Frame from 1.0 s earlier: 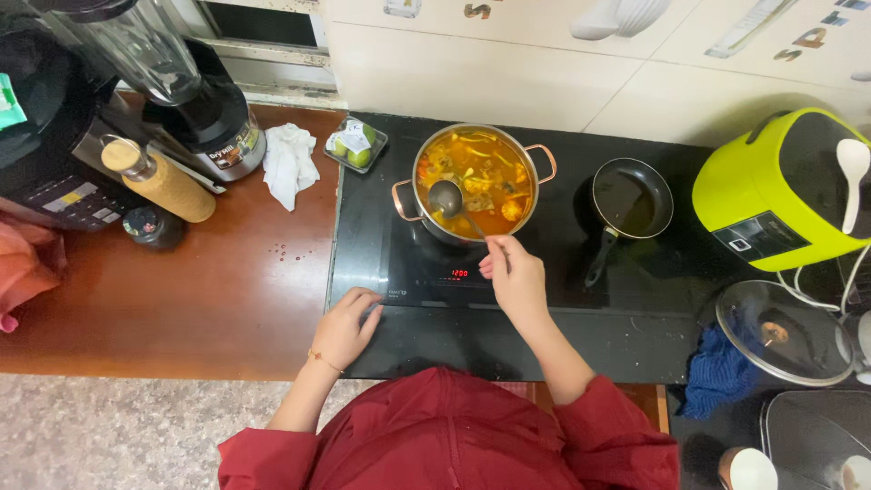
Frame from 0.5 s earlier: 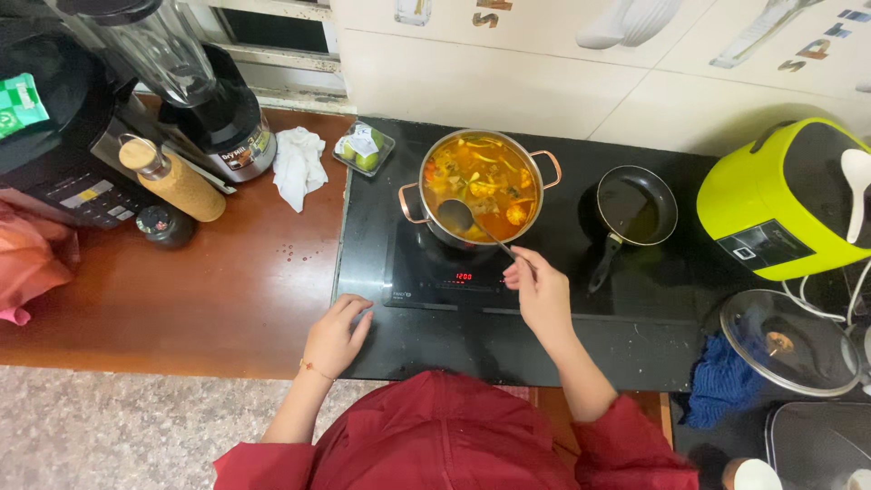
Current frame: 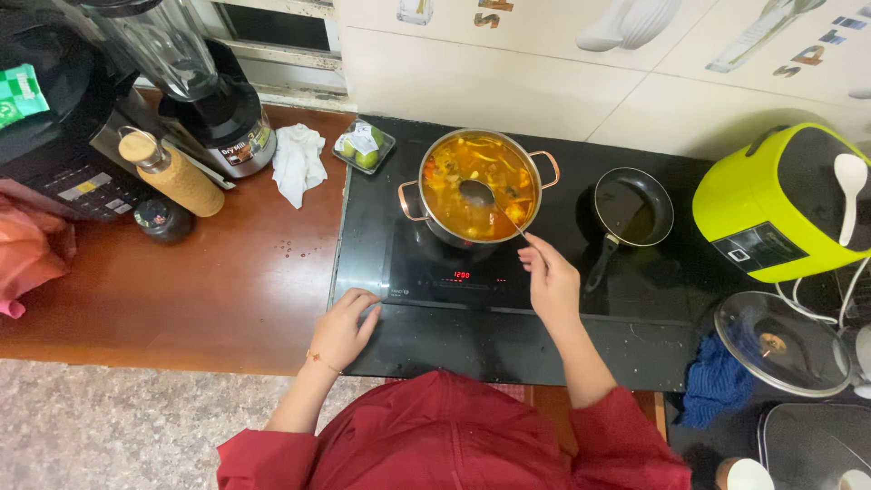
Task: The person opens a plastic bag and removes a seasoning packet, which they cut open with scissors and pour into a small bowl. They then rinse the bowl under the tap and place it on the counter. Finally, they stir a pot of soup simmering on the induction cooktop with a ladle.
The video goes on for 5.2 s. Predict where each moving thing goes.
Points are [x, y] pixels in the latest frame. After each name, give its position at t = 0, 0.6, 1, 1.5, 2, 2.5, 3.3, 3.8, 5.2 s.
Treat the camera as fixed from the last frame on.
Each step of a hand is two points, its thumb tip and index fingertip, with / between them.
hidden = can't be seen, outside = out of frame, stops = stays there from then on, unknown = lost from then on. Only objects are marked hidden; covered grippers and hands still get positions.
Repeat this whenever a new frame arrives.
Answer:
metal soup ladle: [495, 207] [478, 169] [486, 190] [514, 191] [499, 195] [512, 181] [539, 188] [538, 176] [506, 189]
right hand: [537, 258]/[528, 242] [499, 212]/[491, 196] [517, 239]/[506, 227] [535, 234]/[529, 223] [507, 212]/[508, 214] [517, 180]/[515, 198] [572, 190]/[556, 194] [562, 204]/[559, 199] [547, 217]/[537, 211]

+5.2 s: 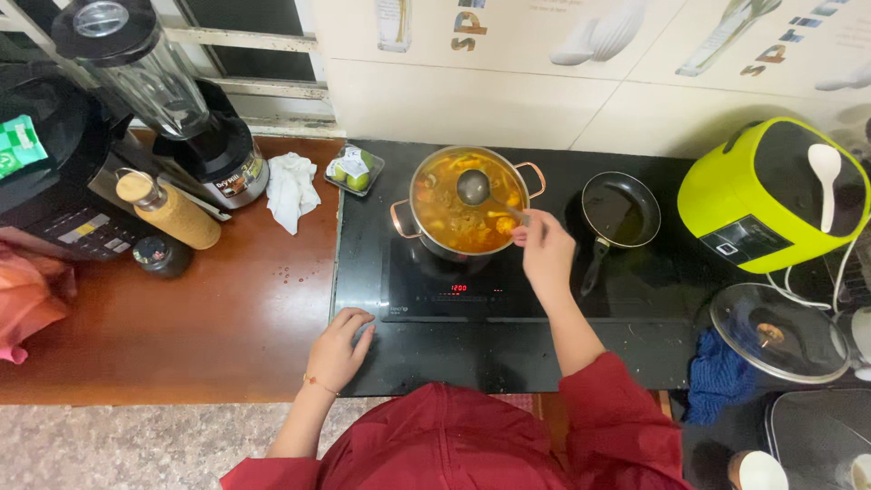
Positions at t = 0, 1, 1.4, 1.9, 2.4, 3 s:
metal soup ladle: [494, 201] [528, 224] [531, 227] [536, 249] [552, 252] [555, 264]
left hand: [372, 336]/[375, 328] [476, 362]/[452, 329] [453, 354]/[440, 339] [424, 346]/[416, 341] stops
right hand: [536, 226]/[526, 220] [595, 250]/[576, 245] [595, 251]/[575, 247] [604, 274]/[584, 269] [620, 278]/[601, 274] [622, 291]/[601, 286]

